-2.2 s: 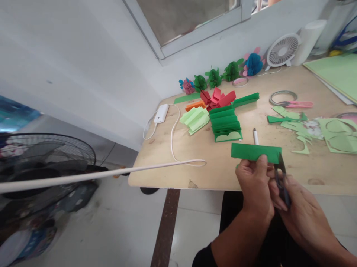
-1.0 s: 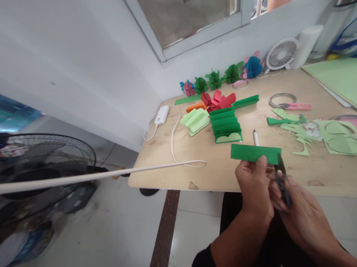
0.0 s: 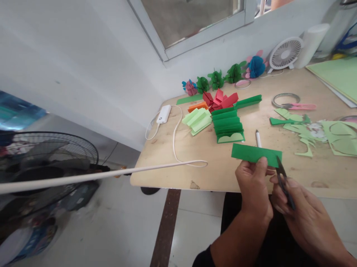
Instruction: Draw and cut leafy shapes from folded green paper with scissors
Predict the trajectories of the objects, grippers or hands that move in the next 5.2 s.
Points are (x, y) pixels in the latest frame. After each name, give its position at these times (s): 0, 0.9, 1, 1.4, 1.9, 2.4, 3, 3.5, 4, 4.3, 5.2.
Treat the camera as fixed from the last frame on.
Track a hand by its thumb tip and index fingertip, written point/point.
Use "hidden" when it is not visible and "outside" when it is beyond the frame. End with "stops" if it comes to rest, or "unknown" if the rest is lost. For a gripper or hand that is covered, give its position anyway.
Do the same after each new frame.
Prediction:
left hand: (268, 152)/(266, 163) (267, 155)/(265, 164) (268, 154)/(266, 165) (271, 156)/(269, 165) (273, 154)/(269, 164) (271, 157)/(269, 164) (268, 157)/(265, 164) (270, 157)/(265, 165) (269, 157)/(265, 164) (270, 156)/(265, 164) (268, 160)/(265, 166)

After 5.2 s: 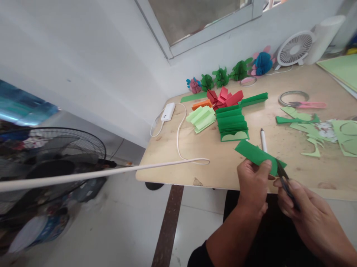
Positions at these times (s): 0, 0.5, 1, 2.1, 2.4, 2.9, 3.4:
right hand: (289, 181)/(290, 203) (288, 181)/(289, 203) (287, 182)/(282, 198) (289, 180)/(291, 203) (287, 181)/(285, 200) (289, 181)/(281, 195) (290, 182)/(296, 206)

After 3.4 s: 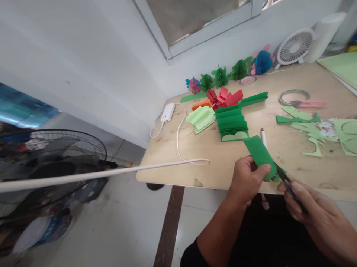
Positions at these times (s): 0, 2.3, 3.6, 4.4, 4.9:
folded green paper strip: (262, 158) (264, 162) (267, 164) stops
left hand: (277, 164)/(272, 170) (275, 167)/(273, 169) (277, 171)/(275, 172) stops
right hand: (291, 183)/(297, 207) (288, 190)/(285, 201) (288, 184)/(299, 211) (288, 184)/(299, 212) unknown

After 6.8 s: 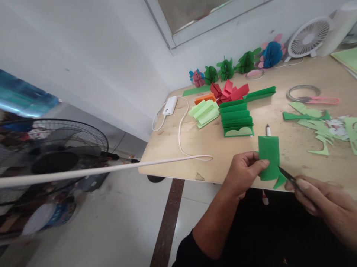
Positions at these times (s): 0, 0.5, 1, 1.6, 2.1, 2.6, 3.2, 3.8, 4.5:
folded green paper strip: (269, 158) (273, 166) (279, 170) (284, 172) stops
dark-handled scissors: (292, 179) (298, 181) (298, 182) (299, 184) (296, 183) (294, 183) stops
left hand: (278, 160)/(267, 168) (285, 168)/(276, 169) (293, 173)/(285, 175) (291, 171)/(284, 180) (283, 167)/(278, 170) (287, 168)/(280, 171) (285, 167)/(278, 173) (289, 166)/(278, 171) (284, 167)/(279, 169)

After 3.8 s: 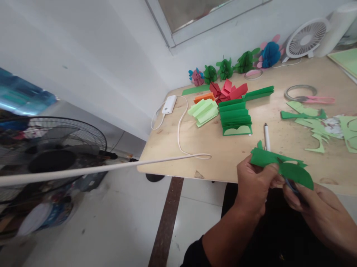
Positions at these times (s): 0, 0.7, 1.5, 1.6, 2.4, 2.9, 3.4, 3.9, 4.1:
right hand: (290, 180)/(297, 206) (290, 178)/(297, 206) (290, 181)/(297, 208) (291, 180)/(298, 208) (292, 181)/(298, 209) (291, 181)/(299, 209) (290, 181)/(297, 207) (292, 184)/(300, 210) (294, 186)/(301, 212)

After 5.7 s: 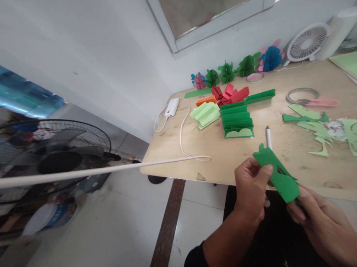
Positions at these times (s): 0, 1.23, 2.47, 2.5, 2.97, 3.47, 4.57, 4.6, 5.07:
folded green paper strip: (277, 174) (281, 177) (276, 179) (276, 179) (274, 179) (276, 180) (277, 184) stops
left hand: (277, 163)/(270, 170) (282, 165)/(275, 170) (281, 168)/(272, 174) (281, 168)/(271, 174) (276, 167)/(267, 175) (279, 169)/(271, 175) (276, 170)/(268, 175) (276, 170)/(268, 175) (279, 170)/(268, 176)

